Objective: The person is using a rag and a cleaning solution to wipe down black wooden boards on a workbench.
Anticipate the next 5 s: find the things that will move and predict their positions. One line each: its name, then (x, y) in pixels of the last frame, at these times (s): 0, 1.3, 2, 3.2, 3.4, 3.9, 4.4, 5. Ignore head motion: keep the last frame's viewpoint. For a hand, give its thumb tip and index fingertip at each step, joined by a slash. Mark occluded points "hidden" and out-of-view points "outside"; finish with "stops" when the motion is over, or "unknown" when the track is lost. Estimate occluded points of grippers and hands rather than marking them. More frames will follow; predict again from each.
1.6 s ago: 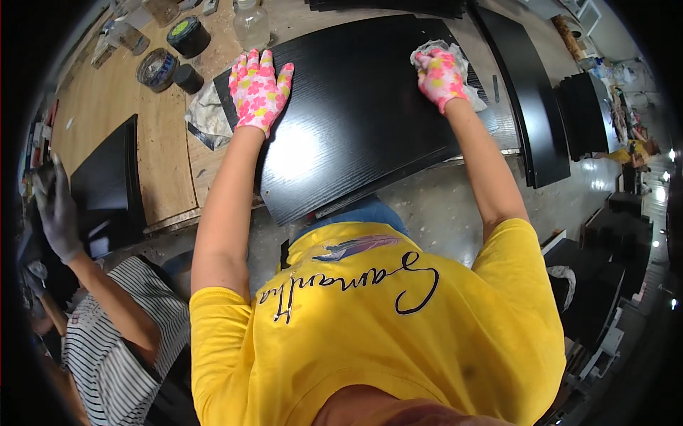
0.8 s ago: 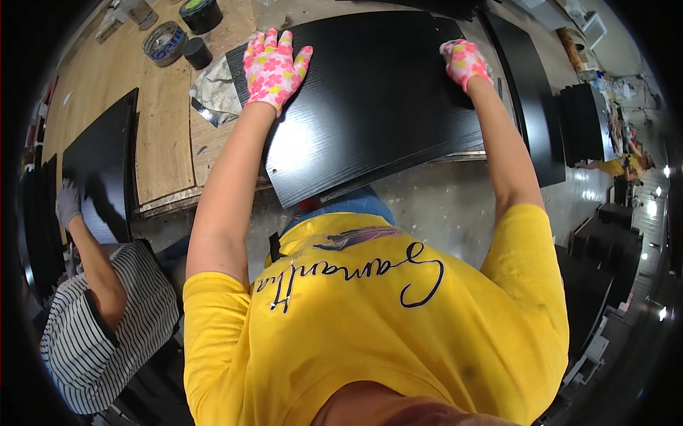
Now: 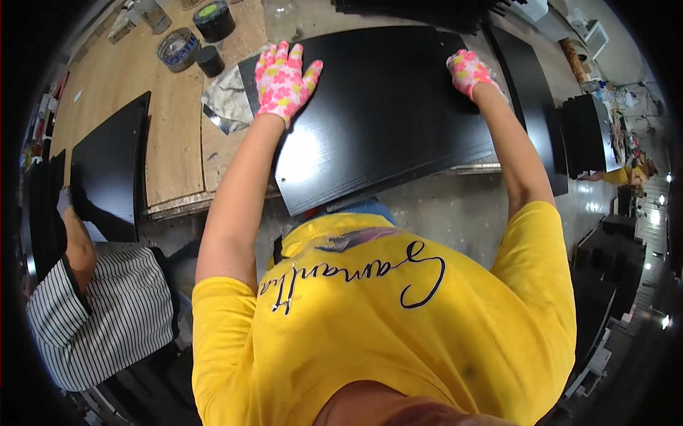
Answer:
grey wiping rag: (480, 75) (465, 67) (456, 73) (470, 84) (468, 85) (348, 80) (317, 158) (489, 73)
left hand: (317, 66)/(295, 46) (314, 69)/(291, 49) (320, 69)/(298, 48) (323, 69)/(302, 48) (320, 70)/(299, 48) (269, 71)/(259, 61) (247, 179)/(244, 173) (259, 179)/(260, 184)
right hand: (448, 72)/(450, 71) (443, 72)/(446, 64) (445, 64)/(449, 67) (451, 66)/(451, 68) (446, 64)/(447, 65) (310, 105)/(311, 99) (305, 219)/(293, 204) (519, 71)/(508, 55)

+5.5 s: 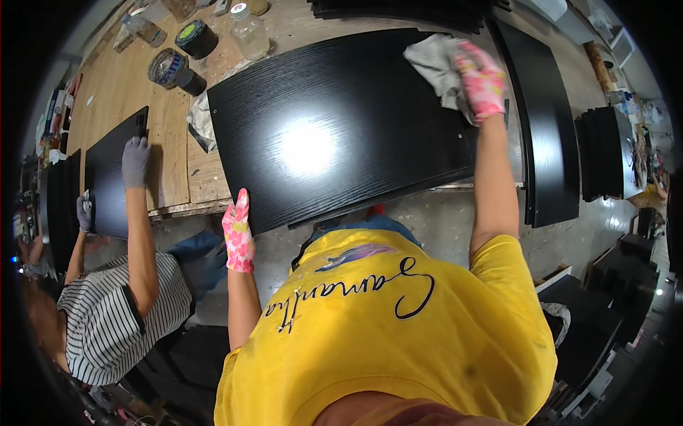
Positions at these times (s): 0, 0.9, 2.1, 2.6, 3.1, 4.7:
grey wiping rag: (440, 68) (454, 87) (468, 79) (441, 126) (485, 143) (421, 43)
black wooden board: (337, 126) (330, 130) (326, 129) (329, 130) (356, 118) (331, 117)
left hand: (242, 195)/(246, 195) (250, 202)/(251, 191) (250, 192)/(253, 190) (242, 192)/(244, 186) (236, 202)/(242, 182) (271, 162)/(250, 152)
right hand: (461, 59)/(463, 46) (443, 79)/(443, 67) (438, 82)/(431, 69) (421, 161)/(409, 144) (494, 96)/(492, 75) (420, 25)/(432, 23)

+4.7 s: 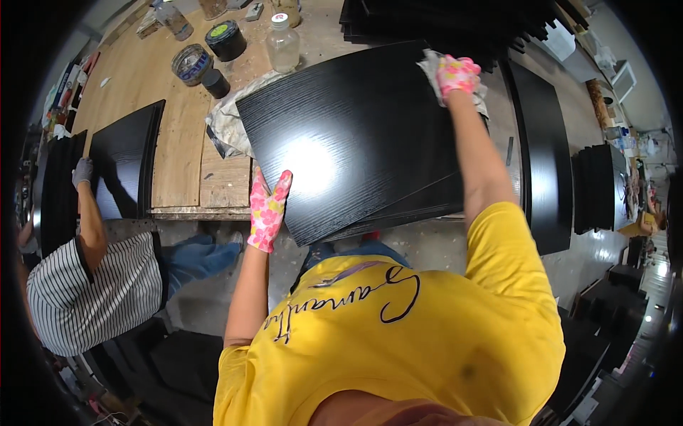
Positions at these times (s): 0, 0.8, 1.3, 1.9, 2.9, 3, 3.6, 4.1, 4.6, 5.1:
grey wiping rag: (440, 77) (398, 115) (333, 94) (348, 71) (354, 142) (360, 213) (346, 178) (521, 198) (481, 164) (462, 123)
black wooden board: (352, 138) (362, 139) (357, 142) (345, 147) (387, 144) stops
clear plastic bottle with white cap: (283, 45) (283, 45) (283, 45) (283, 45) (283, 45) (283, 45) (283, 45) (315, 22) (421, 93) (400, 70)
left hand: (287, 175)/(266, 163) (255, 171)/(254, 167) (229, 191)/(267, 180) (298, 200)/(282, 181) (367, 176)/(341, 126) (381, 185)/(363, 131) (288, 69)/(239, 54) (333, 42)/(312, 7) (408, 104)/(431, 75) (409, 96)/(399, 49)
right hand: (442, 59)/(452, 58) (344, 171)/(340, 158) (309, 166)/(300, 152) (346, 58)/(341, 47) (347, 195)/(342, 178) (366, 192)/(357, 165) (352, 200)/(342, 162) (525, 205)/(546, 187) (458, 183)/(470, 158) (430, 132)/(440, 111)

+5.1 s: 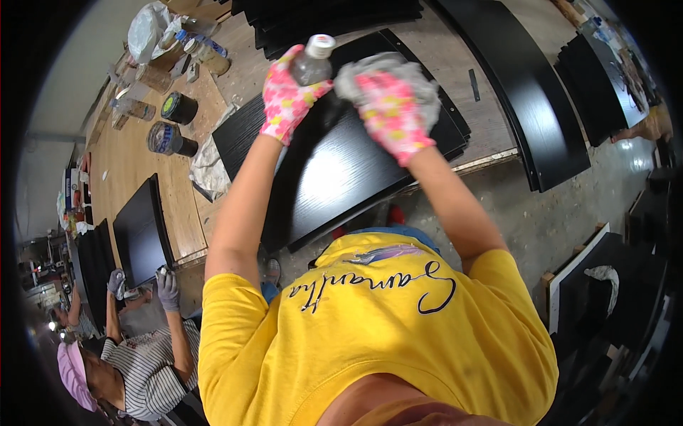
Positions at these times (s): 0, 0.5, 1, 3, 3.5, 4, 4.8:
grey wiping rag: (393, 81) (411, 91) (396, 64) (463, 108) (472, 113) (396, 22) (367, 138)
clear plastic bottle with white cap: (311, 65) (288, 84) (290, 83) (277, 90) (285, 91) (301, 87) (296, 85)
left hand: (330, 84)/(300, 49) (317, 94)/(270, 73) (323, 94)/(276, 71) (302, 100)/(266, 83) (315, 102)/(274, 86) (328, 104)/(291, 80) (322, 98)/(281, 78)
right hand: (366, 105)/(366, 81) (389, 97)/(390, 85) (368, 84)/(377, 83) (440, 128)/(441, 115) (429, 134)/(426, 114) (360, 37)/(367, 25) (333, 182)/(324, 151)

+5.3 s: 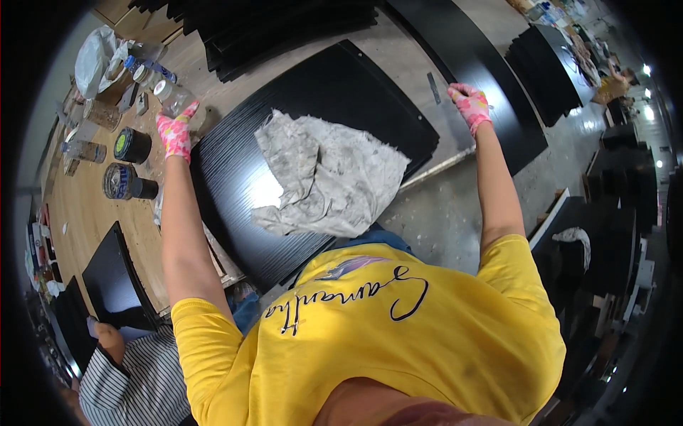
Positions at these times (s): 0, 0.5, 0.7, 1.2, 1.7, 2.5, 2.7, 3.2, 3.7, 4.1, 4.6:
grey wiping rag: (326, 176) (326, 176) (326, 176) (330, 171) (327, 172) (330, 171) (330, 169) (339, 170) (328, 171) (282, 180) (255, 100)
black wooden board: (304, 158) (304, 158) (304, 158) (304, 158) (304, 158) (304, 158) (304, 158) (304, 158) (304, 158) (304, 158) (285, 162)
clear plastic bottle with white cap: (177, 100) (181, 117) stops
thin dark scraper blade: (433, 87) (420, 82) (418, 87) (363, 39) (343, 50) (330, 44) (366, 71) (349, 54) (450, 85) (433, 82) (433, 82)
left hand: (196, 104)/(168, 106) (191, 137)/(161, 139) (296, 166)/(272, 142) (336, 180)/(310, 152) (335, 179)/(312, 156) (335, 176)/(315, 155) (332, 175)/(311, 156) (336, 173)/(315, 155) (298, 191)/(272, 168) (251, 265)/(231, 264) (245, 243)/(244, 248)
right hand: (442, 88)/(446, 84) (424, 92)/(426, 84) (428, 96)/(429, 86) (373, 44)/(370, 40) (348, 53)/(349, 53) (334, 43)/(343, 46) (375, 75)/(381, 79) (373, 61)/(356, 59) (461, 98)/(450, 84) (323, 184)/(303, 160) (259, 128)/(243, 107)

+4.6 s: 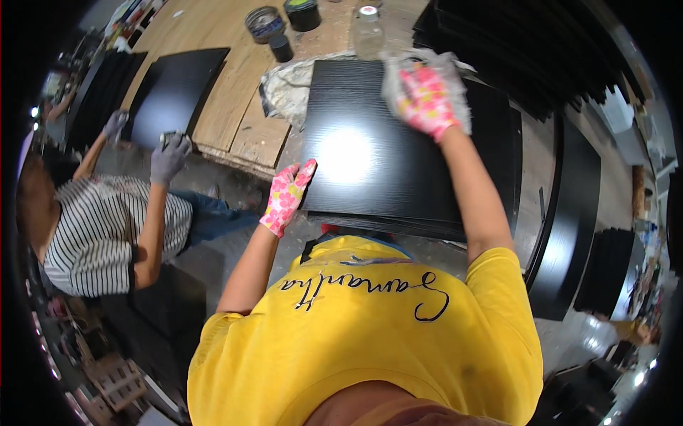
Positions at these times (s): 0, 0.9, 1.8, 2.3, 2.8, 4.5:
grey wiping rag: (427, 83) (510, 187) (649, 141) (409, 157) (465, 104) (444, 185)
black wooden board: (393, 143) (388, 135) (562, 8) (507, 43) stops
left hand: (313, 165)/(303, 168) (298, 171)/(300, 161) outside (327, 156)/(319, 126) (329, 175)/(313, 151) (321, 185)/(314, 160)
right hand: (406, 102)/(410, 77) (493, 208)/(509, 194) unknown

